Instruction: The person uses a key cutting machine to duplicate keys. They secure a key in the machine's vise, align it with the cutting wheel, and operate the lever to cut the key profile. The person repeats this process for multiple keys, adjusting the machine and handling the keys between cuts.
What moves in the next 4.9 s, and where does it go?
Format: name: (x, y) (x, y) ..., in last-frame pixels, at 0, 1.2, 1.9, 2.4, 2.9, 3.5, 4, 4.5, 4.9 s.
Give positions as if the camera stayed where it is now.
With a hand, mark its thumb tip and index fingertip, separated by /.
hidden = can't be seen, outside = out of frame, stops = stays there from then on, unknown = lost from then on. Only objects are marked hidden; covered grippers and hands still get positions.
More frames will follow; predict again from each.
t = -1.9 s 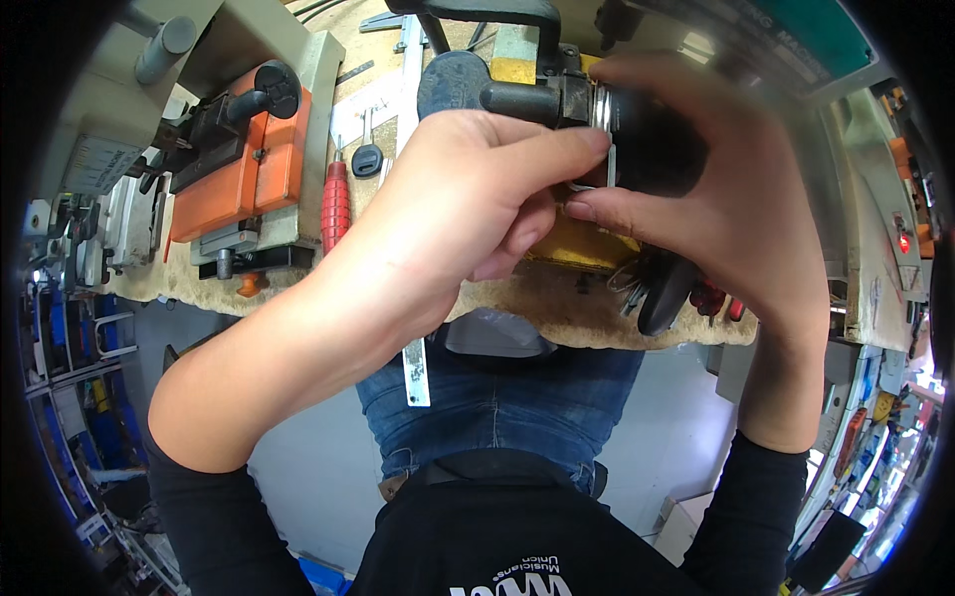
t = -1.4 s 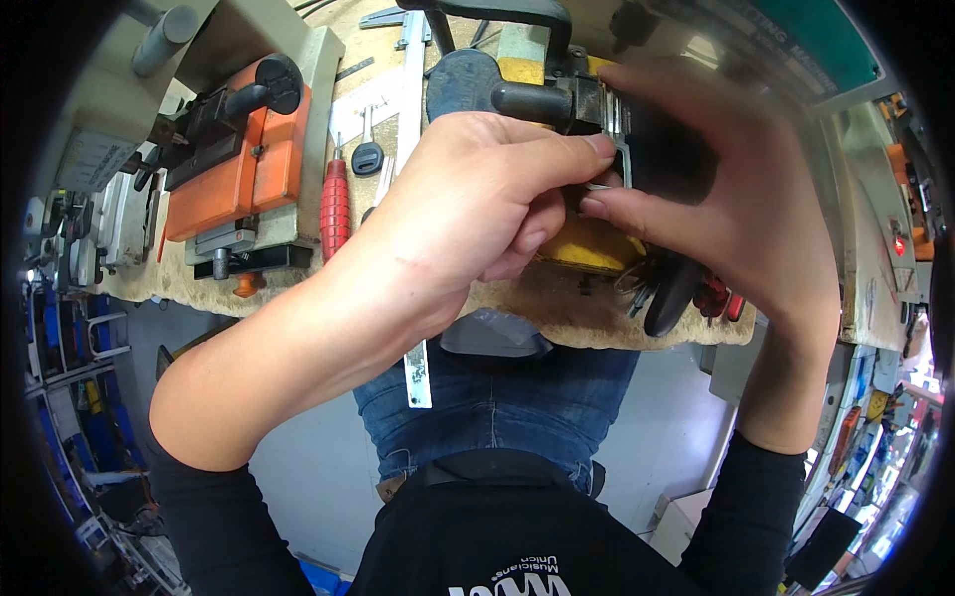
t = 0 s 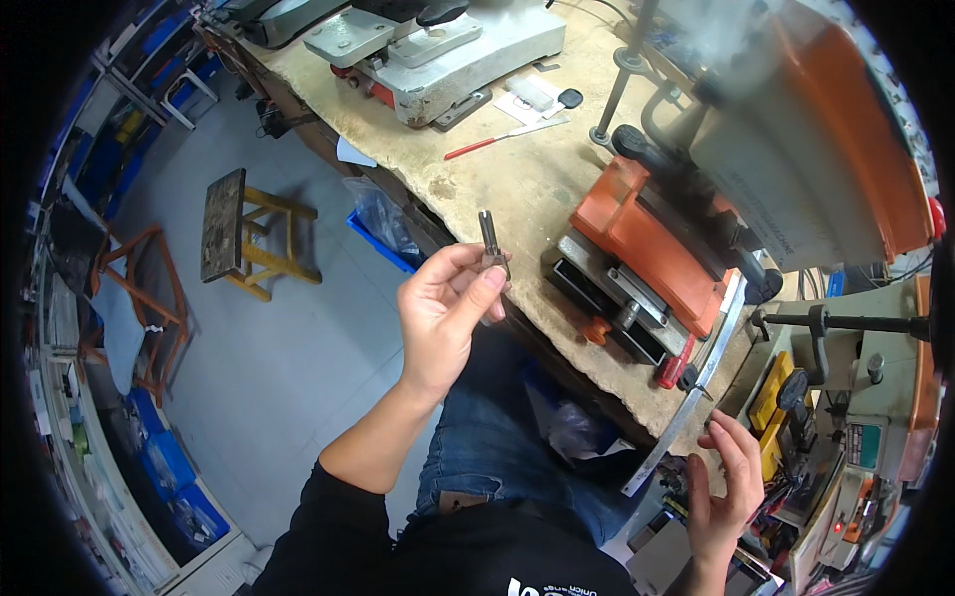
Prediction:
silver key blank with open triangular head: (492, 250) (705, 492) (710, 491) (712, 488) (706, 490) (711, 501) (750, 516) (747, 515) (772, 518)
left hand: (503, 277)/(500, 254) (524, 62)/(522, 60) (524, 66)/(521, 54) (522, 72)/(526, 54) (548, 86)/(554, 74) (441, 61)/(438, 56) (748, 457)/(770, 445) (763, 447)/(782, 442) (763, 440)/(783, 438)
right hand: (691, 459)/(711, 426) (698, 497)/(706, 492) (700, 495)/(707, 487) (708, 492)/(704, 492) (699, 496)/(701, 494) (701, 504)/(711, 498) (741, 526)/(763, 512) (738, 528)/(754, 517) (763, 530)/(776, 519)

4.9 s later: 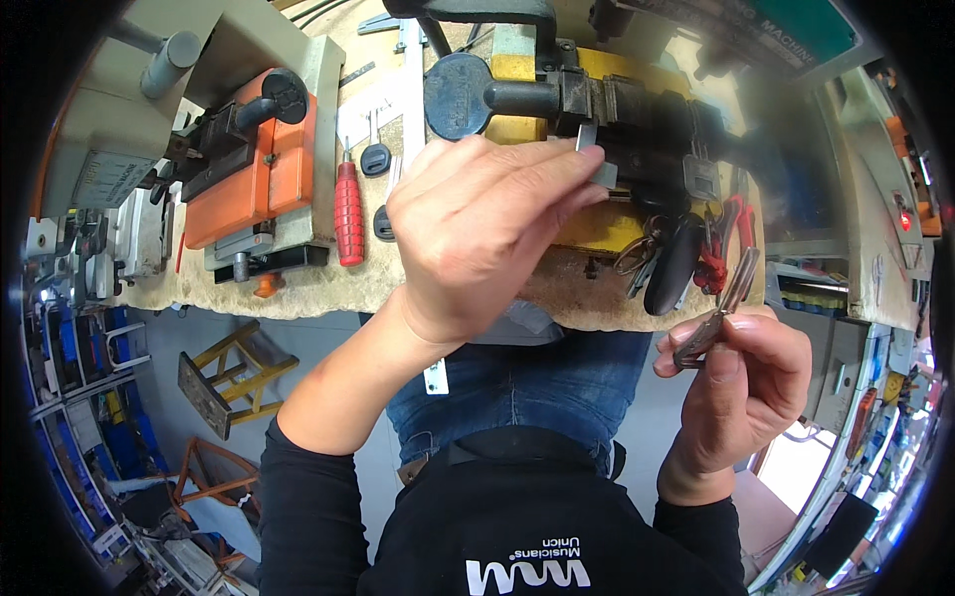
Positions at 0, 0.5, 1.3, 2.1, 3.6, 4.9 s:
silver key blank with open triangular head: (716, 316) (687, 244) (612, 161) (612, 165) (616, 173) (607, 150)
flat L-shaped metal shim: (595, 161) (616, 153) hidden hidden hidden hidden
left hand: (580, 191)/(589, 162) (600, 175)/(603, 147) (564, 183)/(571, 166) (465, 103)/(471, 57) (479, 101)/(473, 58) (476, 117)/(470, 92)
right hand: (709, 349)/(726, 314) (697, 271)/(705, 203) (647, 208)/(631, 163) (644, 211)/(635, 166) (640, 198)/(624, 162) (617, 215)/(648, 106)

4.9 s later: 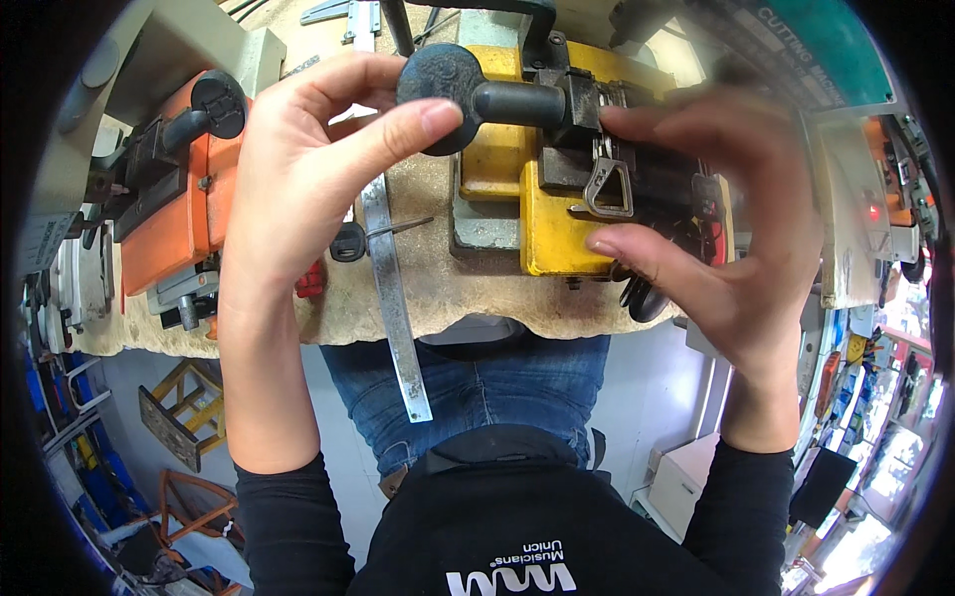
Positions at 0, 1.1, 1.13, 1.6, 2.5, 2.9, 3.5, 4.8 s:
silver key blank with open triangular head: (604, 161) (602, 157) (602, 157) (602, 164) (606, 171) (606, 169) (607, 165) (744, 261)
left hand: (450, 121)/(437, 88) (438, 78)/(444, 106) (443, 78)/(446, 102) (465, 141)/(470, 72) (492, 72)/(472, 118) (514, 167)/(546, 50) (535, 157)/(585, 83) (548, 222)/(605, 193)
right hand: (611, 230)/(662, 120) (613, 245)/(662, 90) (614, 242)/(660, 90) (618, 229)/(628, 141) (620, 231)/(628, 140) (625, 223)/(630, 139) (630, 220)/(629, 152) (739, 284)/(767, 258)

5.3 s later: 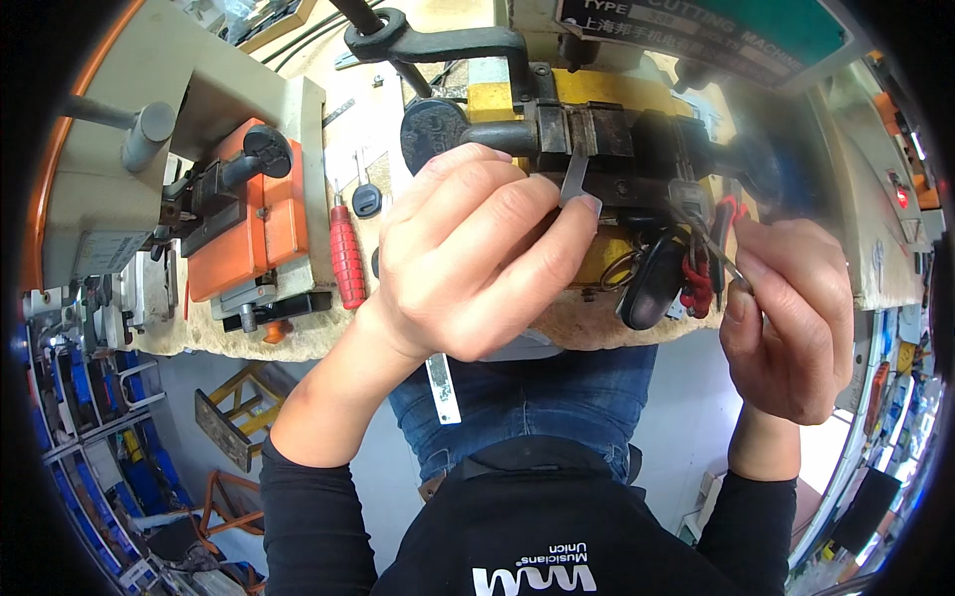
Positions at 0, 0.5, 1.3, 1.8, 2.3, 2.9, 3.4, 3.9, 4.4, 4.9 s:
silver key blank with open triangular head: (719, 256) (713, 253) (633, 202) (606, 215) (593, 221) (599, 220) (661, 243) (675, 259) (637, 243) (616, 223)
flat L-shaped metal shim: (576, 182) (594, 164) (591, 158) hidden hidden hidden (583, 190) (581, 190) (581, 229) (583, 249)
left hand: (551, 235)/(573, 197) (560, 200)/(571, 171) (552, 212)/(568, 170) (553, 242)/(582, 190) (544, 228)/(574, 178) (538, 216)/(575, 170) (537, 232)/(545, 200) (537, 235)/(545, 219) (550, 261)/(513, 248) (559, 316)/(567, 288)
right hand: (731, 282)/(751, 251) (728, 280)/(742, 249) (652, 253)/(658, 215) (625, 285)/(617, 256) (611, 297)/(596, 262) (618, 298)/(600, 260) (673, 296)/(686, 268) (690, 311)/(708, 272) (608, 316)/(622, 252) (575, 327)/(555, 275)

